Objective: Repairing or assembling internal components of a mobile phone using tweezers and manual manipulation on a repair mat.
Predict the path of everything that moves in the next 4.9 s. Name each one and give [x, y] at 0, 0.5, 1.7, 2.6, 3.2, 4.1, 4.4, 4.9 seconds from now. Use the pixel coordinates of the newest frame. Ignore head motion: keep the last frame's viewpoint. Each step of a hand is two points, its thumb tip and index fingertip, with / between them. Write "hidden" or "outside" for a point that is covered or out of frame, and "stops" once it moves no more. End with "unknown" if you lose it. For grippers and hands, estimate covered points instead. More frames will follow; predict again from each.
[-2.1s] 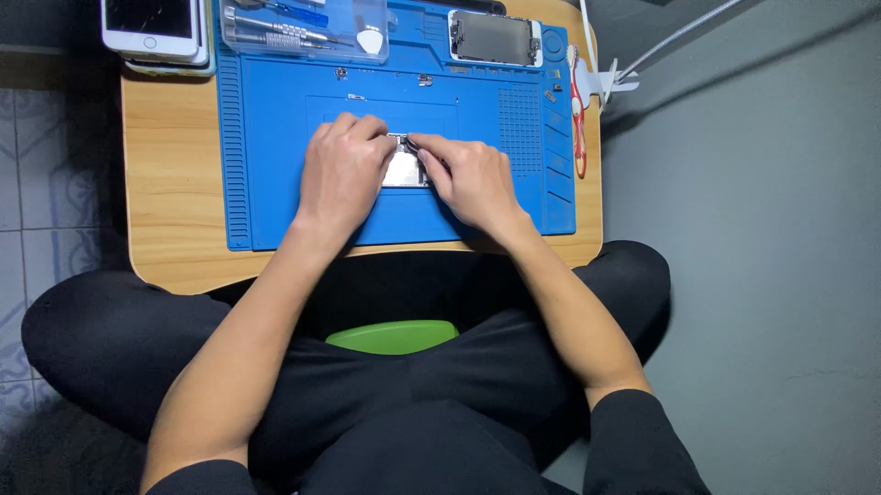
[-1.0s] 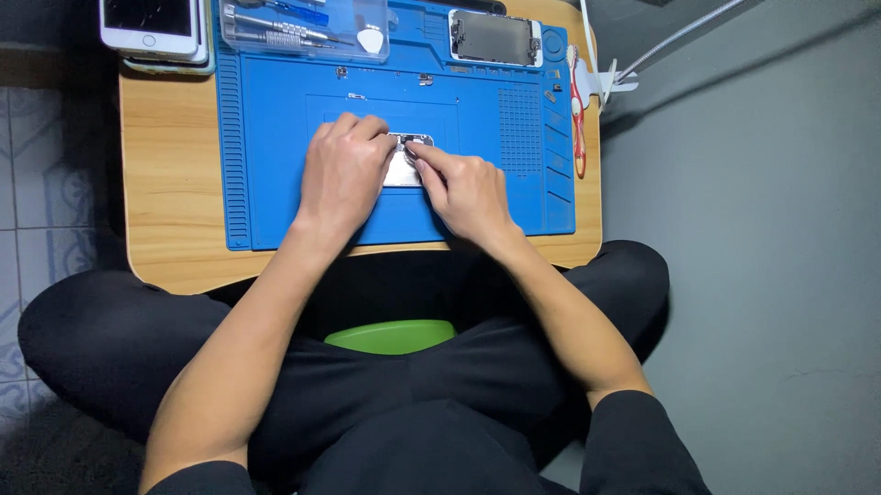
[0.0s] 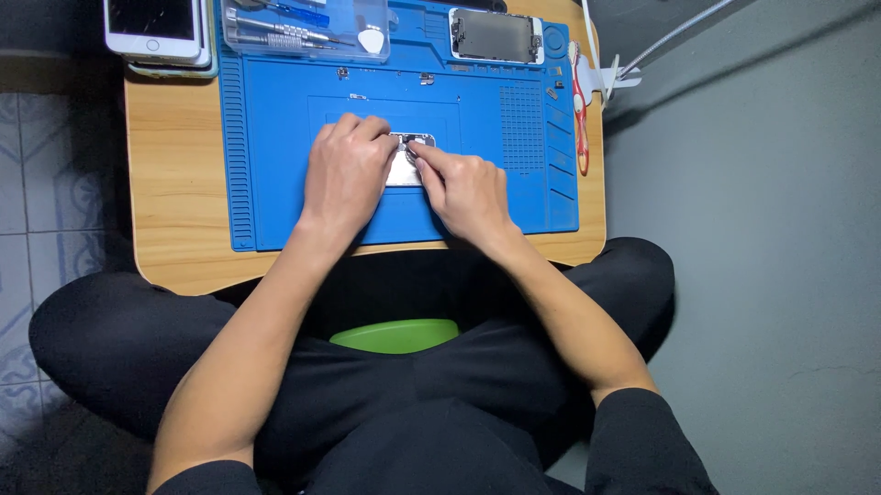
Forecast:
curved metal tweezers: [414, 159] [412, 162] [434, 157] stops

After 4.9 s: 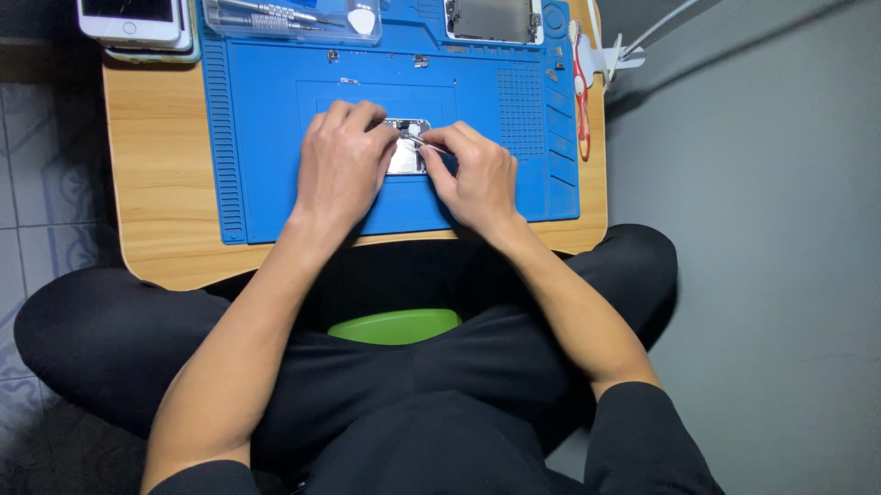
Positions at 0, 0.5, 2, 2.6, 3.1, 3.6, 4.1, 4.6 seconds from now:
curved metal tweezers: [434, 146] [434, 146] [429, 156] [421, 159] [413, 153] [421, 155] [423, 157] [428, 152]
left hand: [390, 141]/[391, 139] [388, 143]/[390, 138] [365, 133]/[368, 123] [364, 136]/[367, 123] [365, 138]/[367, 121] [364, 129]/[372, 125] [362, 132]/[364, 127] [367, 141]/[367, 131]
right hand: [425, 145]/[423, 141] [428, 143]/[423, 141] [417, 152]/[413, 141] [409, 155]/[405, 145] [406, 152]/[402, 140] [411, 152]/[409, 139] [416, 151]/[412, 133] [409, 153]/[414, 131]

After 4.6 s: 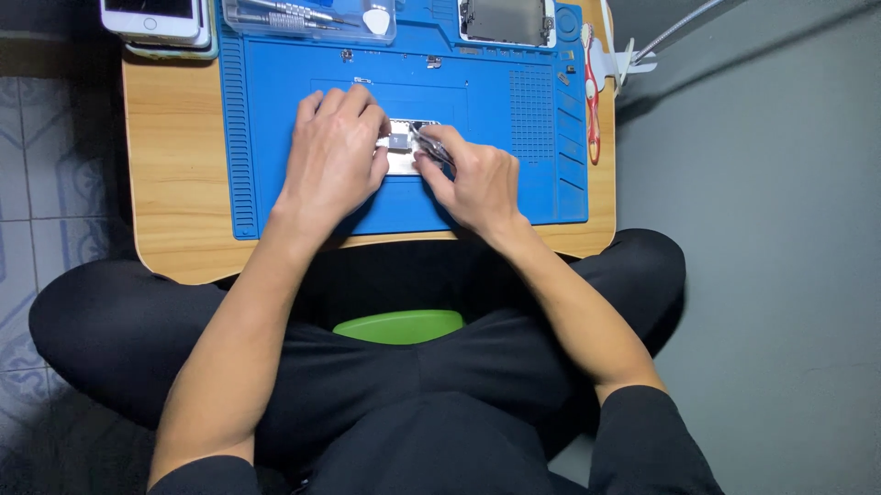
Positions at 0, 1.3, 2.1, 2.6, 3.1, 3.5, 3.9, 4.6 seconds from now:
curved metal tweezers: [439, 153] [498, 136] [504, 168] [507, 170] [551, 113] [526, 118] [516, 123] [490, 134]
L-shaped phone logic board: [396, 142] [445, 125] [454, 179] [459, 183] [508, 111] [488, 116] [477, 120] [452, 131]
tiny antenna flex cable: hidden hidden hidden [436, 180] [313, 72] [329, 96] stops
left hand: [379, 140]/[379, 131] [402, 128]/[418, 123] [429, 184]/[440, 184] [431, 183]/[442, 185] [308, 73]/[308, 64] [319, 88]/[327, 87] [325, 82]/[334, 81] [421, 126]/[427, 124]
right hand: [420, 153]/[426, 131] [459, 144]/[459, 136] [466, 187]/[465, 183] [473, 190]/[471, 188] [511, 122]/[519, 131] [491, 128]/[497, 136] [482, 132]/[491, 140] [455, 143]/[459, 148]

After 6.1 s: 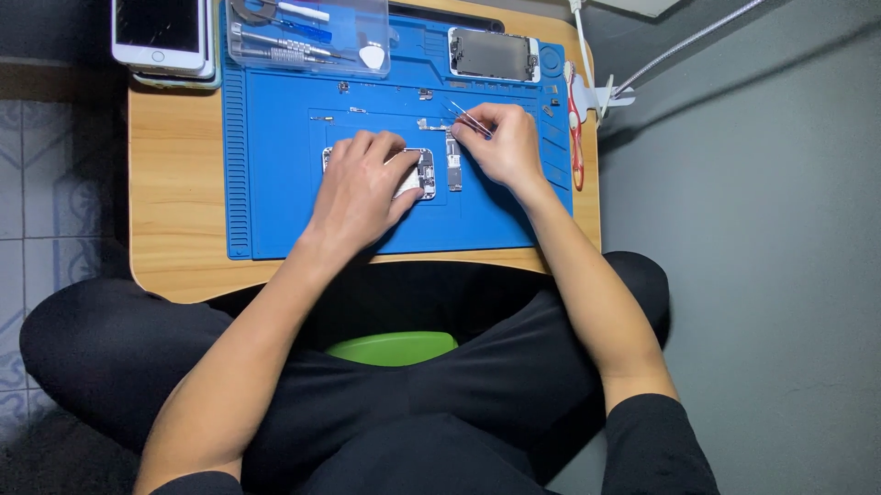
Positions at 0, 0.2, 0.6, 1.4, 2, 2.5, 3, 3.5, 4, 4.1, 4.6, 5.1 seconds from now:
curved metal tweezers: [476, 124] [474, 120] [473, 128] [498, 124] [549, 162] [519, 163] [504, 185] [503, 185] [509, 186] [509, 186] [504, 186] [498, 183]
left hand: [414, 191]/[415, 159] [415, 190]/[415, 159] [414, 188]/[416, 158] [439, 206]/[436, 164] [450, 214]/[448, 169] [450, 213]/[450, 175] stops
right hand: [458, 126]/[455, 121] [457, 126]/[455, 121] [455, 127]/[453, 125] [485, 119]/[494, 106] [517, 172]/[534, 136] [504, 164]/[498, 159] [488, 178]/[484, 181] [488, 179]/[482, 183] [494, 178]/[487, 181] [492, 178]/[487, 182] [489, 179]/[482, 181] [483, 176]/[477, 178]

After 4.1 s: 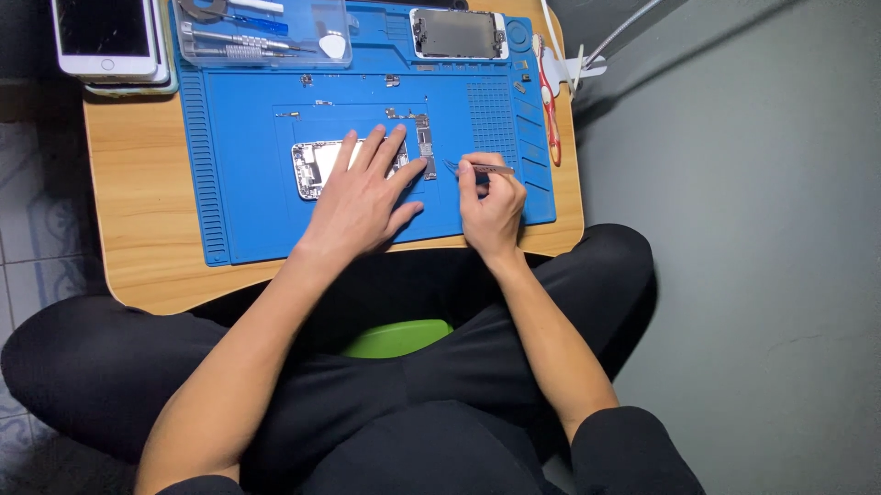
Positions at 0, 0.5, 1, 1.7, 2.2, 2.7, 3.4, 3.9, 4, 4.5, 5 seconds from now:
curved metal tweezers: [485, 168] [480, 168] [473, 166] [525, 118] [509, 104] [502, 105] [501, 119] stops
left hand: [425, 204]/[423, 165] [424, 204]/[422, 165] [424, 203]/[423, 165] [377, 192]/[374, 144] [375, 193]/[358, 158] [374, 193]/[364, 162] [375, 155]/[370, 159] stops
right hand: [467, 161]/[463, 166] [463, 163]/[457, 165] [457, 160]/[452, 162] [524, 111]/[512, 100] [503, 97]/[504, 82] [497, 113]/[501, 87] [491, 134]/[504, 108] [484, 150]/[499, 119] [483, 151]/[497, 120] [473, 151]/[493, 116] [469, 149]/[491, 115]

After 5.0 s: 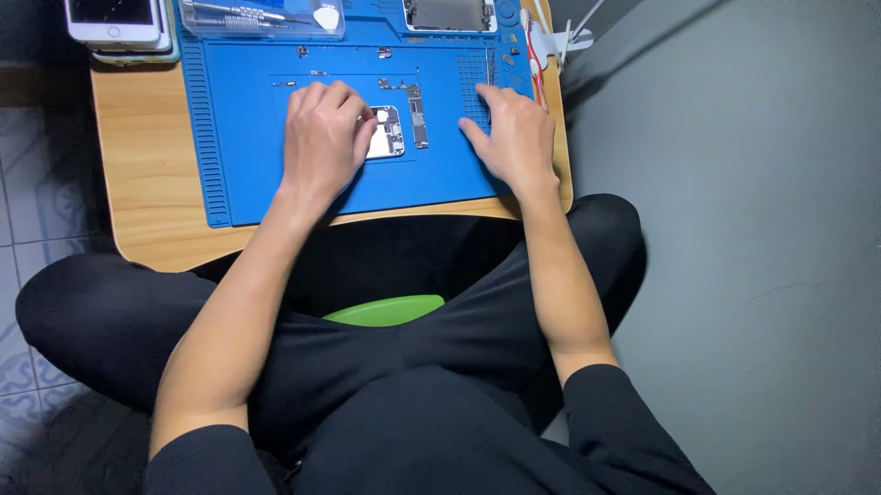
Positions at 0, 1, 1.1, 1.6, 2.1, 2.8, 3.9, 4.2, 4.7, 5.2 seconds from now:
left hand: [371, 117]/[363, 120] [365, 120]/[359, 126] [364, 119]/[359, 122] [382, 126]/[379, 109] [669, 329]/[651, 310] [684, 318]/[652, 288] [679, 320]/[642, 287] [679, 323]/[643, 282] [679, 314]/[639, 278] [676, 314]/[641, 279]
right hand: [459, 117]/[480, 83] [461, 112]/[480, 86] [464, 109]/[479, 92] [469, 97]/[486, 81] [540, 1]/[546, 32] [479, 23]/[497, 46] [511, 12]/[525, 43] [511, 14]/[523, 45] [501, 13]/[514, 45] [496, 19]/[510, 50]

